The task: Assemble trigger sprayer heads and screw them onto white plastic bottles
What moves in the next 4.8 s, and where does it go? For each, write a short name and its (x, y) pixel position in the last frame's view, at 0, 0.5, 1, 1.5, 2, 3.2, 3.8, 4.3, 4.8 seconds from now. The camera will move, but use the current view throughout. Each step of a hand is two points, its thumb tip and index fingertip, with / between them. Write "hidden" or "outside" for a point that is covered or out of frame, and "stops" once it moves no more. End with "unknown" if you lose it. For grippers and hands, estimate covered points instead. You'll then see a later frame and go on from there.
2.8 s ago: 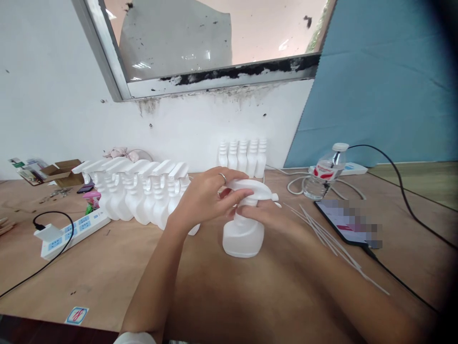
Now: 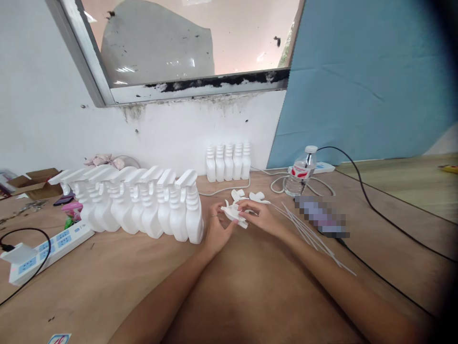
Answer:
white trigger sprayer head: (235, 214) (238, 225) (239, 227) (233, 226) (236, 225) (233, 226) (239, 226) stops
thin white dip tube: hidden hidden hidden hidden hidden hidden hidden (284, 207) (282, 216)
small white ring washer: hidden (255, 221) (243, 215) (234, 222) (235, 223) (233, 225) hidden hidden hidden
left hand: (234, 221)/(224, 206) (239, 231)/(236, 223) (241, 233)/(239, 224) (240, 230)/(240, 224) (233, 231)/(234, 221) (229, 231)/(236, 219) (231, 231)/(237, 220) (236, 232)/(236, 224) (241, 235)/(238, 228)
right hand: (239, 212)/(238, 212) (254, 221)/(254, 222) (246, 214)/(242, 214) (239, 226)/(231, 224) (240, 229)/(235, 224) (237, 229)/(228, 220) (276, 202)/(274, 204) (289, 198)/(290, 202) (282, 194)/(280, 185)

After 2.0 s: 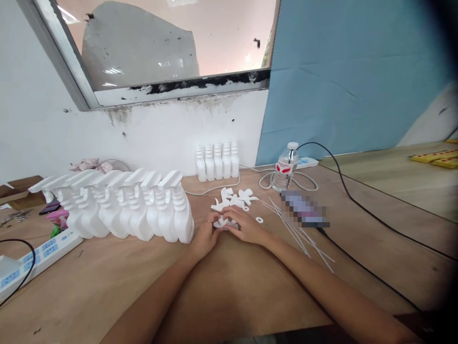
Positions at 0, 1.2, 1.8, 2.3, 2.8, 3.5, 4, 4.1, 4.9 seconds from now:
thin white dip tube: hidden hidden hidden (270, 202) (266, 211) (248, 191) (244, 191) (244, 191) (227, 191)
left hand: (221, 228)/(222, 218) (218, 228)/(223, 216) (219, 229)/(225, 218) (224, 229)/(224, 221) (228, 231)/(226, 225) (228, 233)/(229, 226) (228, 233)/(228, 224) (228, 233)/(228, 224) (227, 230)/(224, 228)
right hand: (227, 226)/(222, 222) (224, 227)/(215, 218) (261, 198)/(260, 200) (273, 193)/(275, 197) (265, 190)/(264, 182) (227, 215)/(225, 221) (227, 217)/(229, 224) (227, 218)/(229, 224) (222, 219)/(222, 219)

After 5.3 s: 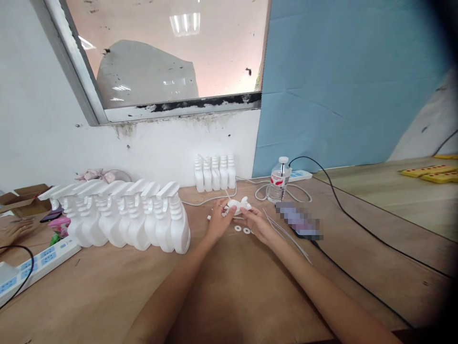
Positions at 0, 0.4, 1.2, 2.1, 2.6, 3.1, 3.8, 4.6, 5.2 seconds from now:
white plastic bottle: (199, 175) (200, 174) (215, 186) (222, 225) (240, 238) (227, 228) (212, 237) (209, 238) (206, 241)
white trigger sprayer head: (238, 205) (264, 196) (282, 193) (311, 193) (331, 187) (245, 190) (219, 194) (215, 200) (213, 203)
thin white dip tube: (243, 181) (262, 163) (283, 171) (276, 191) (301, 202) hidden hidden hidden hidden
left hand: (233, 206)/(233, 202) (206, 182)/(202, 181) (217, 201)/(213, 193) (215, 246)/(220, 237) (222, 260)/(232, 252) (218, 253)/(218, 241) (222, 198)/(218, 184) (223, 199)/(223, 196) (221, 203)/(221, 199)
right hand: (241, 208)/(239, 208) (268, 196)/(266, 199) (289, 187)/(285, 187) (319, 188)/(313, 190) (338, 183)/(329, 182) (243, 191)/(245, 196) (216, 207)/(213, 202) (212, 212)/(212, 208) (215, 215)/(212, 213)

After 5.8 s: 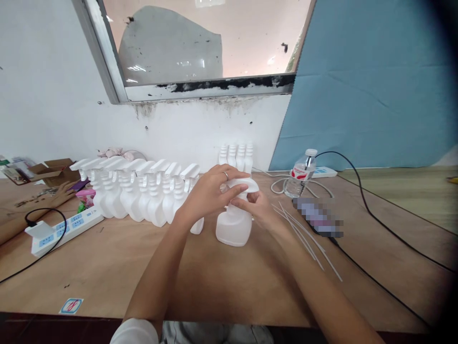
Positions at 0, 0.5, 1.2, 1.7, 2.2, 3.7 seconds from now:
white bottle with trigger sprayer: (192, 190) (192, 190) (192, 190) (192, 190) (192, 190) (195, 202)
white plastic bottle: (234, 223) (238, 227) (213, 216) (208, 208) stops
white trigger sprayer head: (242, 185) (246, 188) (215, 176) (209, 173) (205, 170) (204, 171)
left hand: (246, 186)/(249, 178) (234, 179)/(239, 171) (220, 178)/(219, 174) (213, 170)/(209, 169) (212, 169)/(207, 166) (196, 219)/(187, 206)
right hand: (230, 200)/(232, 188) (229, 205)/(232, 200) (215, 217)/(224, 193) (209, 231)/(215, 199) (207, 228)/(215, 199) (204, 233)/(214, 196)

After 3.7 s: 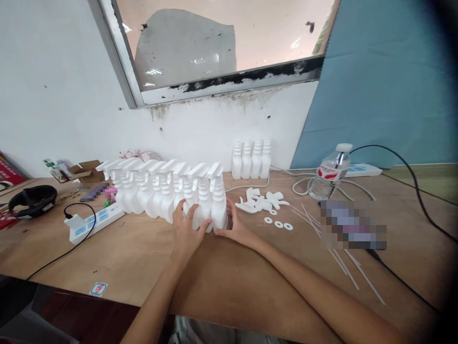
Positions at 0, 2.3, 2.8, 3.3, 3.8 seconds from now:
white bottle with trigger sprayer: (205, 203) (106, 223) stops
white plastic bottle: (219, 205) (119, 226) stops
white trigger sprayer head: (214, 171) (88, 193) stops
white bottle with trigger sprayer: (192, 200) (92, 220) stops
white trigger sprayer head: (247, 206) (247, 206) (247, 206) (242, 209) (244, 224)
small white ring washer: (268, 220) (268, 220) (268, 220) (268, 219) (252, 213)
left hand: (207, 219)/(198, 206) (123, 257)/(114, 242) (235, 227)/(241, 218) (242, 211)/(238, 205) (242, 229)/(244, 217)
right hand: (215, 234)/(226, 196) (181, 294)/(176, 247) (337, 244)/(324, 238) (268, 219)/(265, 220) (257, 216)/(249, 213)

